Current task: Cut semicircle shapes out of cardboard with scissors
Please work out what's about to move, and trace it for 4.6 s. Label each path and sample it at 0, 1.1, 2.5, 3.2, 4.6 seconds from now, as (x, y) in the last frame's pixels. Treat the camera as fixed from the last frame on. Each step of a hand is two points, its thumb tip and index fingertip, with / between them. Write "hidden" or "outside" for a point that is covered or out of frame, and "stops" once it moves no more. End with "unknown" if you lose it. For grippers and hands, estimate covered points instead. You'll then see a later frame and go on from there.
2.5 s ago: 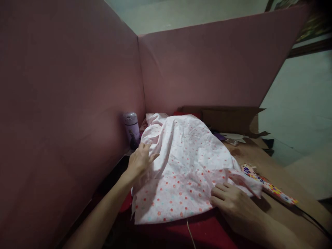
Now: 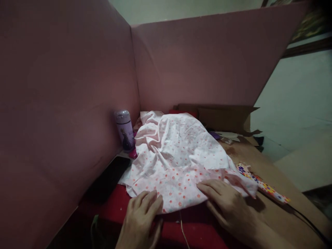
left hand: (152, 213)/(161, 197) (131, 204)/(140, 204) (159, 206)/(165, 187) (194, 170)/(191, 179) (190, 220)/(195, 219)
right hand: (209, 196)/(197, 188) (225, 179)/(220, 181) (199, 204)/(184, 189) (215, 192)/(213, 194) (204, 167)/(200, 168)

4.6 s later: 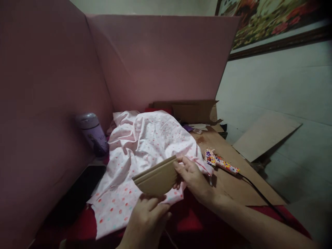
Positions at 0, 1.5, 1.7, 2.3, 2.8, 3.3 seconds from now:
pink polka-dot fabric: (148, 159) (152, 157) (153, 157) (154, 157) (153, 159) (157, 156)
cardboard semicircle: (157, 178) (132, 205) (130, 208) (130, 207) (130, 207) (134, 206)
left hand: (167, 212)/(172, 209) (91, 219)/(94, 207) (92, 227)/(95, 217) (105, 233)/(111, 221) (94, 231)/(102, 217) (103, 235)/(103, 234)
right hand: (174, 160)/(173, 162) (145, 190)/(146, 195) (143, 192)/(143, 195) (144, 193)/(142, 192) (145, 193)/(144, 192) (170, 175)/(165, 171)

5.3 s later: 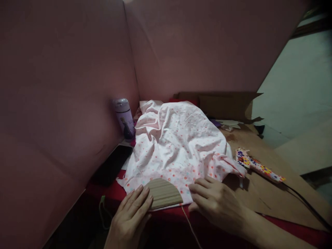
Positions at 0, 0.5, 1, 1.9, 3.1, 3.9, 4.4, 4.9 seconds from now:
cardboard semicircle: (162, 194) (157, 189) (157, 189) (158, 190) (159, 192) (155, 189) stops
left hand: (145, 212)/(153, 197) (147, 201)/(150, 190) (146, 202)/(150, 194) (148, 198)/(151, 201) (150, 194)/(157, 188) (141, 179)/(148, 173) (144, 175)/(142, 180) (142, 174)/(142, 178)

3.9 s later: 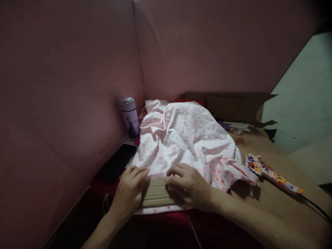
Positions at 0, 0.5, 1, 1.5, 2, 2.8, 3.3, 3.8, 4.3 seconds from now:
left hand: (145, 179)/(151, 173) (147, 175)/(145, 180) (146, 174)/(145, 178) (145, 174)/(145, 177) (144, 174)/(145, 174) (171, 212)/(178, 192) (172, 211)/(178, 191) (137, 205)/(147, 193) (138, 207)/(147, 199)
right hand: (170, 187)/(167, 186) (169, 172)/(171, 173) (170, 170)/(171, 172) (169, 168)/(170, 170) (177, 169)/(173, 166) (184, 171)/(184, 170) (179, 170)/(183, 170) (170, 202)/(159, 194) (169, 199)/(163, 198)

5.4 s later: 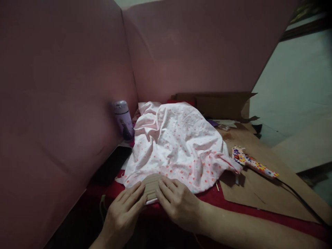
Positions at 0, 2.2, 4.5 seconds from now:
pink polka-dot fabric: (175, 145) (174, 105) (156, 120)
cardboard semicircle: (152, 187) hidden (147, 133)
left hand: (140, 204)/(149, 197) (155, 80)/(156, 81) (157, 137)/(153, 129)
right hand: (162, 202)/(155, 190) (175, 77)/(174, 77) (159, 116)/(159, 117)

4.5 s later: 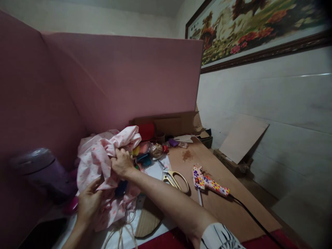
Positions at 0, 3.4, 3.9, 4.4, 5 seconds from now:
pink polka-dot fabric: (104, 166) (118, 138) (118, 140) (120, 140) (110, 149)
cardboard semicircle: (97, 183) (111, 130) (111, 131) (111, 132) (120, 158)
left hand: (109, 188)/(105, 176) (103, 138)/(107, 132) (102, 140)/(106, 135) (101, 141)/(107, 135) (103, 170)/(110, 166)
right hand: (111, 157)/(112, 156) (105, 171)/(105, 168) (107, 179)/(107, 175) unknown

